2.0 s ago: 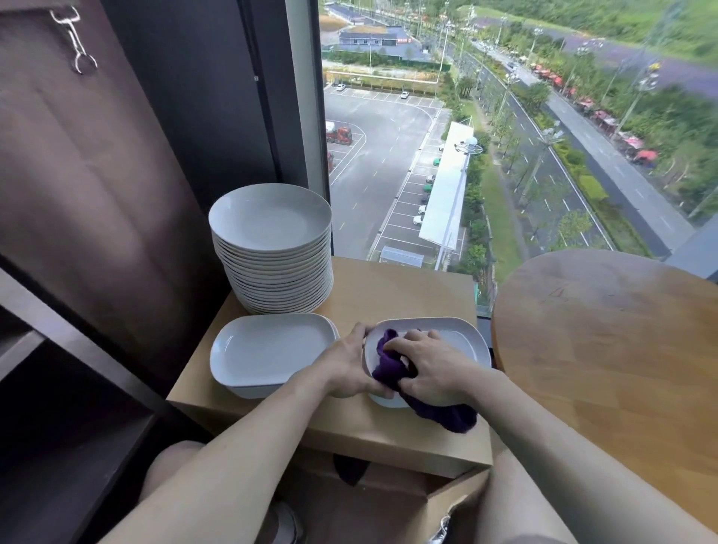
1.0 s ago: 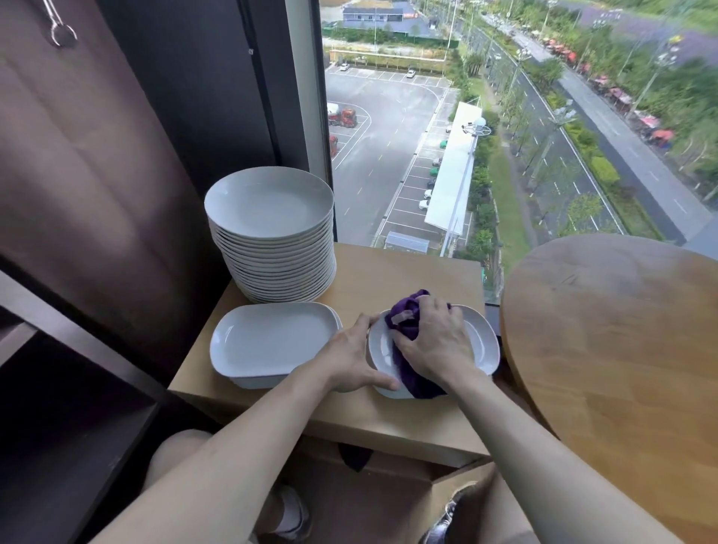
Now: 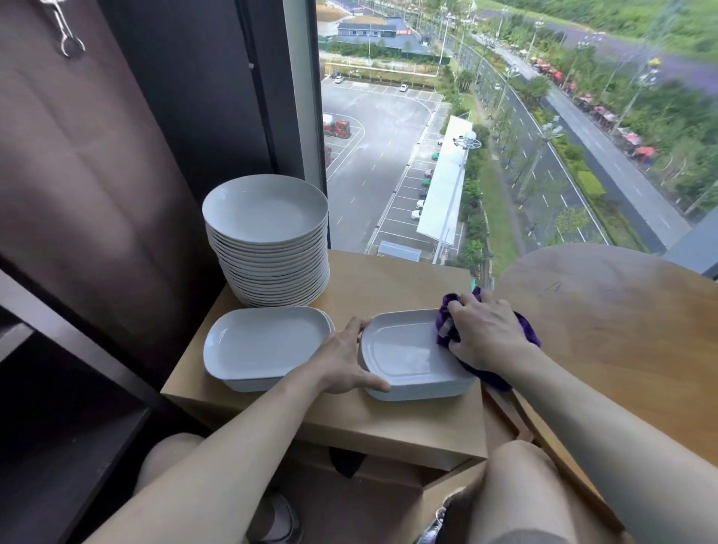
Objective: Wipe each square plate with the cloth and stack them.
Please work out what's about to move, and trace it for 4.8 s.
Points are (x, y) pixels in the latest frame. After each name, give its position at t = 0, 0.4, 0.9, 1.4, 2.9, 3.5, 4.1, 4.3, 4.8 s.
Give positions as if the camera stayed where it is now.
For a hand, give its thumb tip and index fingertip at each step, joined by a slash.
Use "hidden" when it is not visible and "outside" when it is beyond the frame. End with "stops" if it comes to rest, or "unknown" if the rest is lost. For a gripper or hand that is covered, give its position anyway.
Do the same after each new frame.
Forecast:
purple cloth: (477, 337) (392, 343) (435, 367) (454, 349) (461, 397) (456, 409) (434, 402) (434, 404) (423, 413)
white rounded rectangular plate: (421, 347) (421, 347) (421, 347) (421, 347) (421, 345) (417, 340) (330, 340) (290, 338) (266, 340)
left hand: (391, 391)/(374, 326) (388, 391)/(372, 330) (392, 391)/(374, 323) (391, 391)/(372, 321) (386, 384)/(370, 311) (381, 377)/(374, 298) (286, 362)/(279, 310) (247, 366)/(244, 317) (241, 375)/(224, 319)
right hand: (449, 332)/(455, 317) (371, 333)/(383, 318) (422, 367)/(418, 357) (434, 325)/(448, 316) (458, 373)/(475, 346) (449, 385)/(467, 356) (423, 379)/(442, 348) (423, 380)/(441, 349) (411, 391)/(426, 364)

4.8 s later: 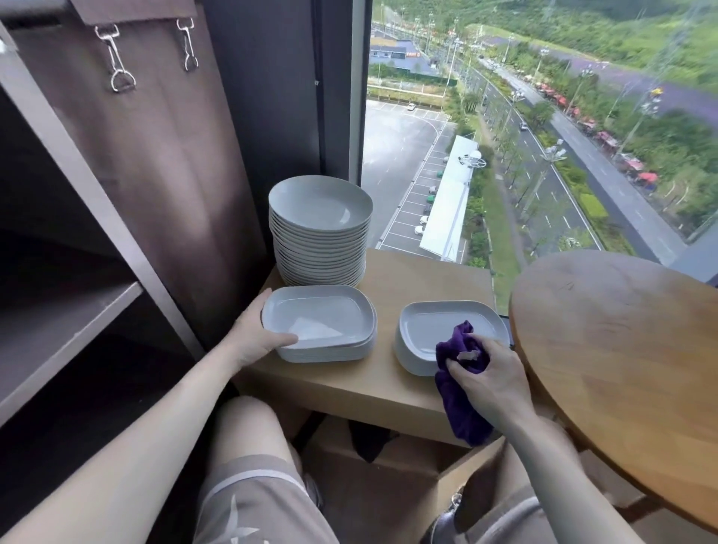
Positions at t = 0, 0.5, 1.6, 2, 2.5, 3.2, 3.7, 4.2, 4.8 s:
purple cloth: (459, 381) (461, 385) (468, 325) (419, 328) (441, 340) (440, 324) (437, 351) (501, 338) (421, 331)
left hand: (299, 343)/(279, 297) (301, 346)/(273, 291) (422, 367)/(405, 308) (429, 365)/(414, 313) (427, 362)/(405, 304) (423, 360)/(406, 302) (424, 362)/(410, 305) (423, 359)/(405, 302) (423, 356)/(408, 306)
right hand: (449, 361)/(461, 340) (451, 366)/(465, 341) (451, 308)/(462, 298) (407, 316)/(413, 312) (439, 345)/(424, 338) (426, 304)/(440, 296) (420, 348)/(410, 322) (491, 318)/(486, 318) (406, 330)/(412, 312)

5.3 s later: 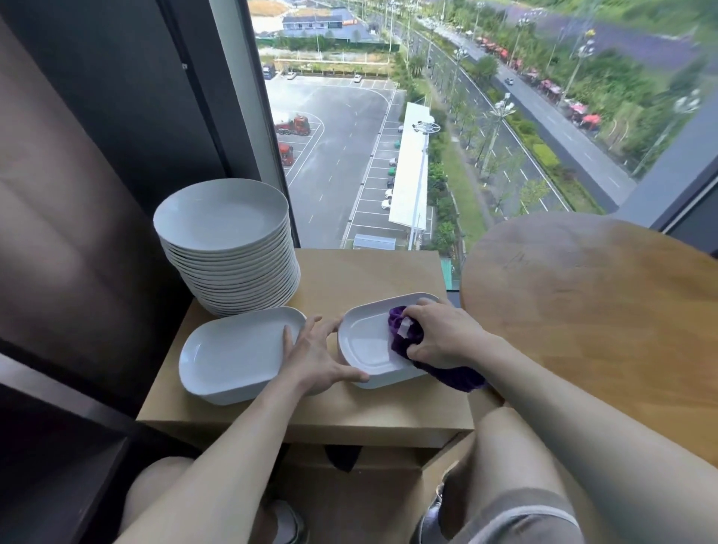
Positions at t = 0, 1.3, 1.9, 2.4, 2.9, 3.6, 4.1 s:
purple cloth: (426, 350) (433, 356) (392, 335) (396, 371) (431, 360) (423, 369) (394, 379)
white rounded rectangular plate: (395, 334) (395, 334) (395, 334) (395, 334) (395, 330) (391, 330) (308, 327)
left hand: (371, 375)/(346, 311) (371, 375)/(342, 310) (371, 374)/(343, 310) (370, 375)/(343, 313) (369, 369)/(341, 301) (341, 342)/(339, 323) (255, 350)/(249, 331)
right hand: (409, 345)/(409, 329) (414, 346)/(419, 336) (373, 314)/(386, 302) (372, 358)/(382, 342) (416, 337)/(427, 327) (411, 342)/(418, 330) (382, 357)/(389, 341)

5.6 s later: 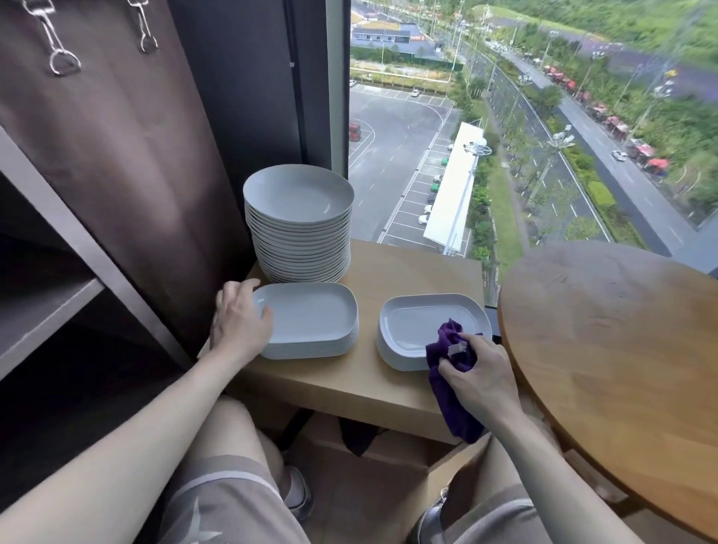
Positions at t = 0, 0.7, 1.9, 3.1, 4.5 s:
purple cloth: (450, 379) (484, 326) (405, 323) (408, 331) (410, 331)
left hand: (266, 306)/(256, 283) (414, 361)/(387, 292) (411, 353)/(407, 305) (415, 360)/(404, 300) (416, 358)/(401, 297)
right hand: (443, 357)/(455, 335) (476, 304)/(484, 290) (394, 326)/(401, 310) (396, 314)/(404, 303) (394, 306)/(407, 301)

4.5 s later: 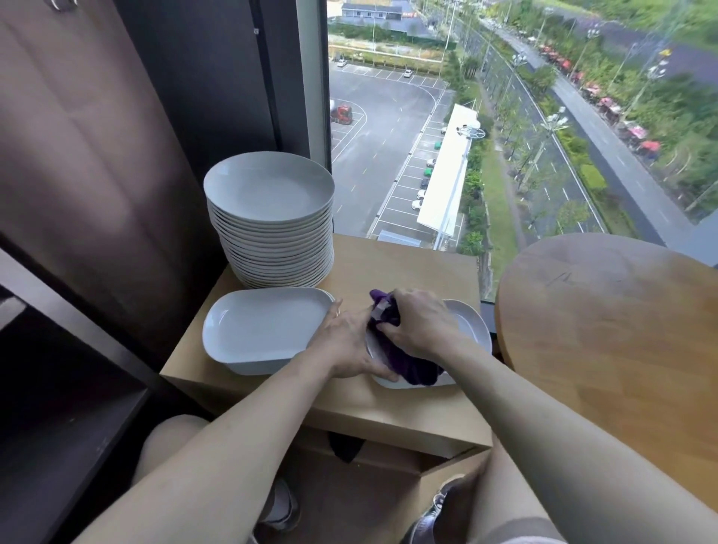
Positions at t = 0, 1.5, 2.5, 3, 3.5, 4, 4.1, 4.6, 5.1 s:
purple cloth: (398, 342) (399, 352) (445, 334) (398, 341) (483, 357) (457, 375) (449, 384) (433, 390) (448, 392)
left hand: (405, 374)/(389, 302) (405, 369)/(396, 311) (405, 372)/(382, 295) (406, 374)/(392, 309) (404, 374)/(380, 300) (374, 344)/(363, 357) (382, 353)/(368, 374) (377, 357)/(374, 367) (372, 336)/(369, 314)
right hand: (380, 315)/(395, 308) (379, 338)/(384, 331) (432, 319)/(437, 302) (384, 356)/(376, 341) (473, 348)/(468, 317) (456, 360)/(463, 330) (449, 366)/(457, 337) (432, 377)/(436, 347) (450, 376)/(453, 346)

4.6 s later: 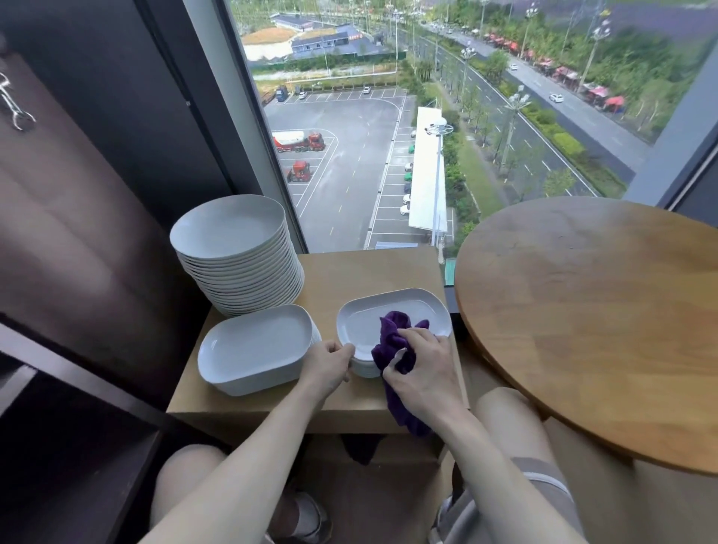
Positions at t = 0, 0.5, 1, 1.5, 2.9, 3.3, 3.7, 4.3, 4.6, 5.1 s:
purple cloth: (397, 368) (406, 365) (389, 378) (377, 384) (432, 332) (412, 322) (359, 338) (412, 354) (432, 330) (363, 330)
white rounded rectangular plate: (394, 323) (382, 318) (291, 316) (248, 334) (248, 342) stops
left hand: (349, 352)/(346, 361) (337, 334)/(334, 316) (240, 341)/(238, 322) (196, 366)/(196, 345) (373, 365)/(343, 305) (371, 363)/(345, 307) (371, 361)/(352, 309) (368, 359)/(345, 301) (370, 361)/(346, 304) (367, 361)/(348, 326)
right hand: (393, 357)/(394, 331) (405, 352)/(403, 326) (387, 369)/(387, 340) (376, 375)/(375, 346) (427, 314)/(427, 297) (396, 300)/(404, 296) (343, 322)/(352, 316) (391, 330)/(400, 337) (413, 301)/(421, 304) (354, 341)/(358, 321)

